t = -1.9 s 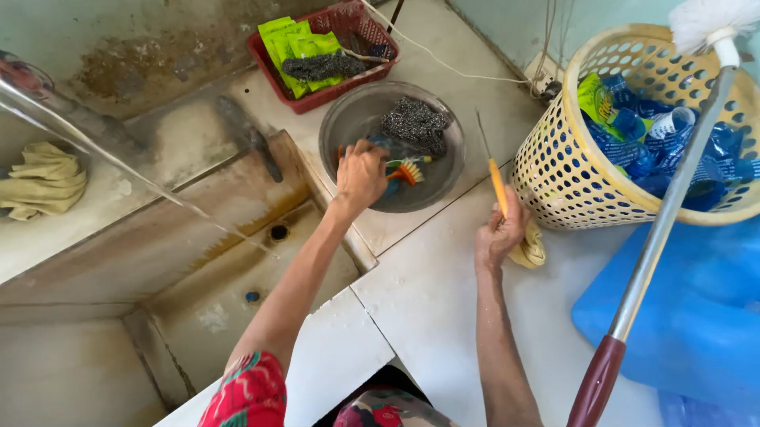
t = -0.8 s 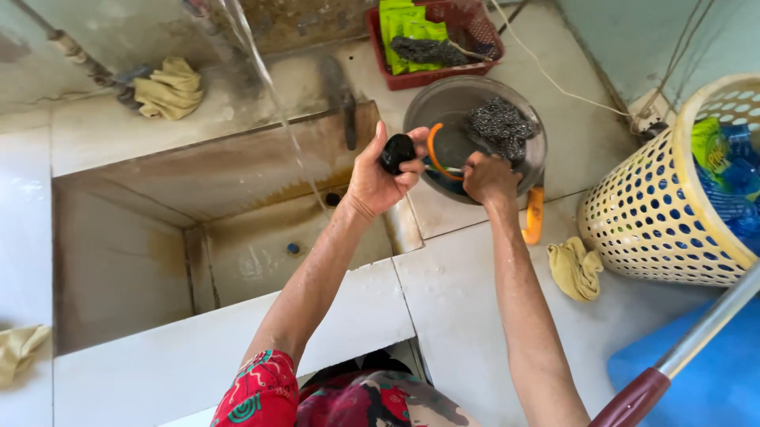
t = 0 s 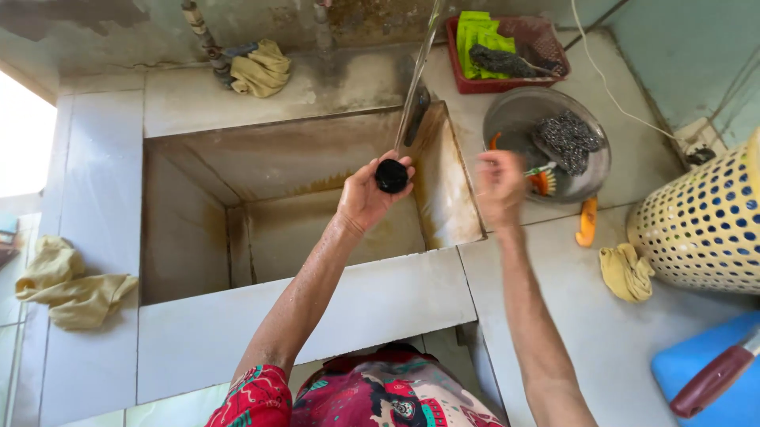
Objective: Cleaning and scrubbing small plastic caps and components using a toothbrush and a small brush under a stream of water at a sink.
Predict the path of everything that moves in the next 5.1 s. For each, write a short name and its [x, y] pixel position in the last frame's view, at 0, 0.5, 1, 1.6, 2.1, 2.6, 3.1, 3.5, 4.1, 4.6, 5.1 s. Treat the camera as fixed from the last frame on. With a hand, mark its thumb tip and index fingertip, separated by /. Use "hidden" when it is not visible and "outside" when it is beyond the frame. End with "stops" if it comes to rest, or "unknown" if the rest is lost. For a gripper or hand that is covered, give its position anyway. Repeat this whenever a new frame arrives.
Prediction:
blue cap with black base: [391, 176] [387, 159] [374, 191] [296, 209] [298, 202] [304, 190] [318, 194] [316, 193] [314, 193] [319, 200] [313, 189]
white and green toothbrush: [539, 170] [539, 170] [539, 170] [541, 167] [543, 165] [339, 197] [330, 192] [329, 188] [337, 198] [330, 181] [334, 182]
left hand: [374, 157]/[396, 151] [374, 167]/[373, 148] [369, 195]/[373, 192] [286, 205]/[295, 196] [278, 195]/[296, 184] [289, 178]/[308, 173] [303, 180]/[325, 189] [301, 179]/[323, 190] [300, 178]/[324, 184] [310, 181]/[327, 190] [300, 176]/[320, 172]
right hand: [483, 168]/[483, 156] [394, 157]/[384, 151] [378, 187]/[385, 181] [522, 179]/[531, 174] [548, 166]/[541, 160] [348, 212]/[342, 196] [345, 203]/[333, 188] [351, 198]/[332, 182] [357, 203]/[340, 191] [345, 183]/[324, 174] [357, 190]/[336, 175]

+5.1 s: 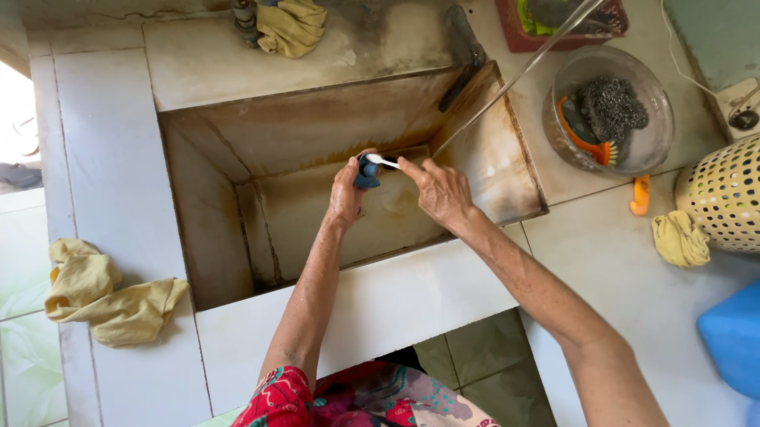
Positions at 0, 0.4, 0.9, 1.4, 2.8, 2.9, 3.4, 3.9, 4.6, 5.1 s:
blue cap with black base: [366, 171] [351, 163] [354, 166] [349, 163] [447, 152] [443, 151] [428, 166] [414, 178] [419, 207] [403, 200]
white and green toothbrush: [398, 166] [391, 193] [378, 178] [374, 193] [493, 171] [484, 183] [452, 190] [427, 206] [442, 188] [441, 180]
left hand: [353, 157]/[372, 151] [333, 159]/[345, 142] [338, 159]/[350, 147] [336, 158]/[345, 144] [435, 142]/[450, 135] [433, 142]/[451, 134] [418, 147]/[431, 141] [396, 162]/[414, 154] [420, 218]/[428, 174] [395, 203]/[403, 189]
right hand: [425, 176]/[402, 158] [405, 211]/[396, 190] [398, 197]/[383, 172] [388, 211]/[381, 194] [493, 184]/[495, 169] [483, 196]/[486, 183] [456, 206]/[446, 184] [431, 216]/[425, 197] [423, 193]/[430, 208] [433, 192]/[425, 198]

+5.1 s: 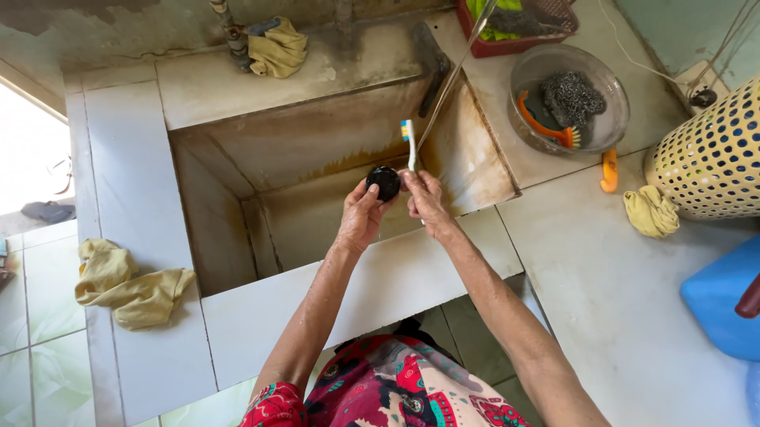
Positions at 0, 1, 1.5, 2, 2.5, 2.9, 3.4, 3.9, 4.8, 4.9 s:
blue cap with black base: [382, 183] [425, 131] [430, 135] [411, 130] [413, 135] [419, 132] [417, 133] [422, 138] [414, 141] [414, 147]
white and green toothbrush: [412, 160] [551, 113] [554, 135] stops
left hand: [375, 186]/[382, 174] [432, 117]/[428, 121] [433, 147]/[436, 119] [403, 128]/[399, 119] [406, 131]/[404, 133] [412, 127]/[408, 127] [423, 139]/[414, 129] [419, 145]/[417, 133] [396, 128]/[410, 132] [402, 132]/[411, 137]
right hand: [408, 173]/[403, 181] [562, 124]/[562, 118] [452, 122]/[435, 132] [422, 125]/[410, 123] [423, 123]/[418, 121] [429, 126]/[427, 122] [420, 134]/[417, 129] [425, 134]/[422, 133] [427, 146]/[416, 130] [425, 150]/[419, 133]

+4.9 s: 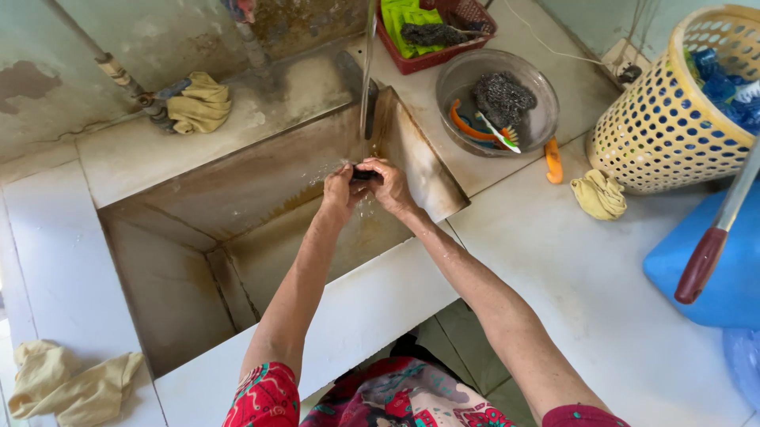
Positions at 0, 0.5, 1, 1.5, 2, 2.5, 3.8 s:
blue cap with black base: [365, 174] [501, 183] [528, 200] stops
blue ring-shaped cap: hidden hidden hidden hidden [499, 90] [421, 140] [286, 240]
white and green toothbrush: [499, 133] [499, 133] [499, 133] [500, 129] [530, 117] [488, 138] [304, 251]
left hand: [348, 164]/[358, 166] [440, 161]/[446, 148] [491, 121]/[490, 116] [485, 126]/[479, 119] [496, 95]/[498, 70] [418, 141]/[414, 123] [258, 241]/[271, 217]
right hand: [370, 180]/[360, 165] [510, 175]/[513, 166] [577, 149]/[578, 145] [526, 132]/[531, 132] [554, 122]/[546, 116] [519, 148]/[507, 153] [314, 258]/[290, 249]

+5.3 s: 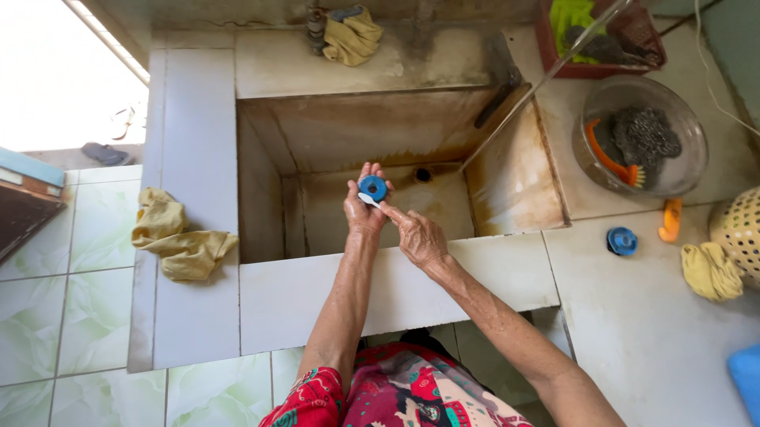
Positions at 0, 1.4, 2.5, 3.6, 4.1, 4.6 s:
white and green toothbrush: [385, 209] [399, 197] [396, 203] [391, 193] [412, 203] [394, 199]
left hand: [347, 181]/[367, 163] [357, 181]/[379, 174] [355, 181]/[381, 172] [352, 182]/[377, 173] [356, 175]/[376, 166] [360, 182]/[384, 182]
right hand: [395, 222]/[380, 203] [416, 212]/[400, 190] [410, 219]/[394, 199] [402, 205]/[388, 185] [420, 214]/[409, 197] [406, 210]/[389, 192]

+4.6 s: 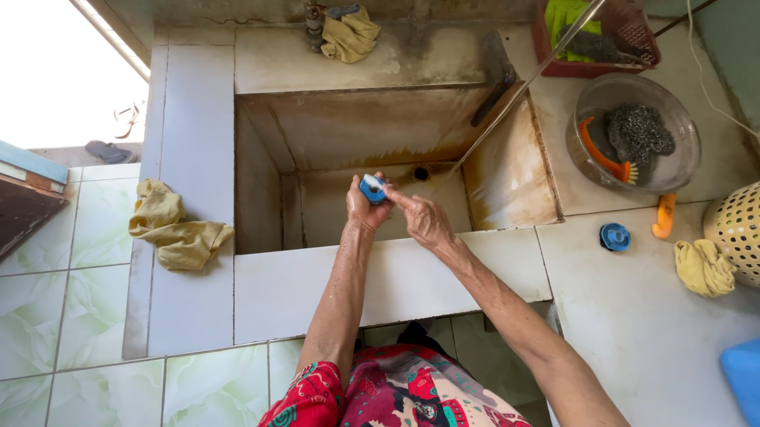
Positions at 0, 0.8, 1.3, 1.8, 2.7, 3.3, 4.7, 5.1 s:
blue ring-shaped cap: [373, 189] [372, 189] [378, 186] [385, 178] [406, 188] [404, 176] [401, 162] [400, 166]
white and green toothbrush: [389, 191] [383, 200] [431, 186] [437, 198] [416, 200] [422, 198] [427, 183] [424, 189]
left hand: [357, 175]/[380, 175] [359, 175]/[380, 172] [364, 165]/[383, 163] [374, 151]/[390, 161] [393, 158]/[403, 170] [400, 150]/[409, 165] [390, 138]/[407, 155] [391, 148]/[404, 162]
right hand: [402, 202]/[385, 184] [399, 210]/[382, 196] [433, 193]/[425, 181] [437, 207]/[438, 186] [417, 211]/[419, 179] [429, 212]/[427, 180] [428, 192]/[423, 163] [429, 200]/[421, 169]

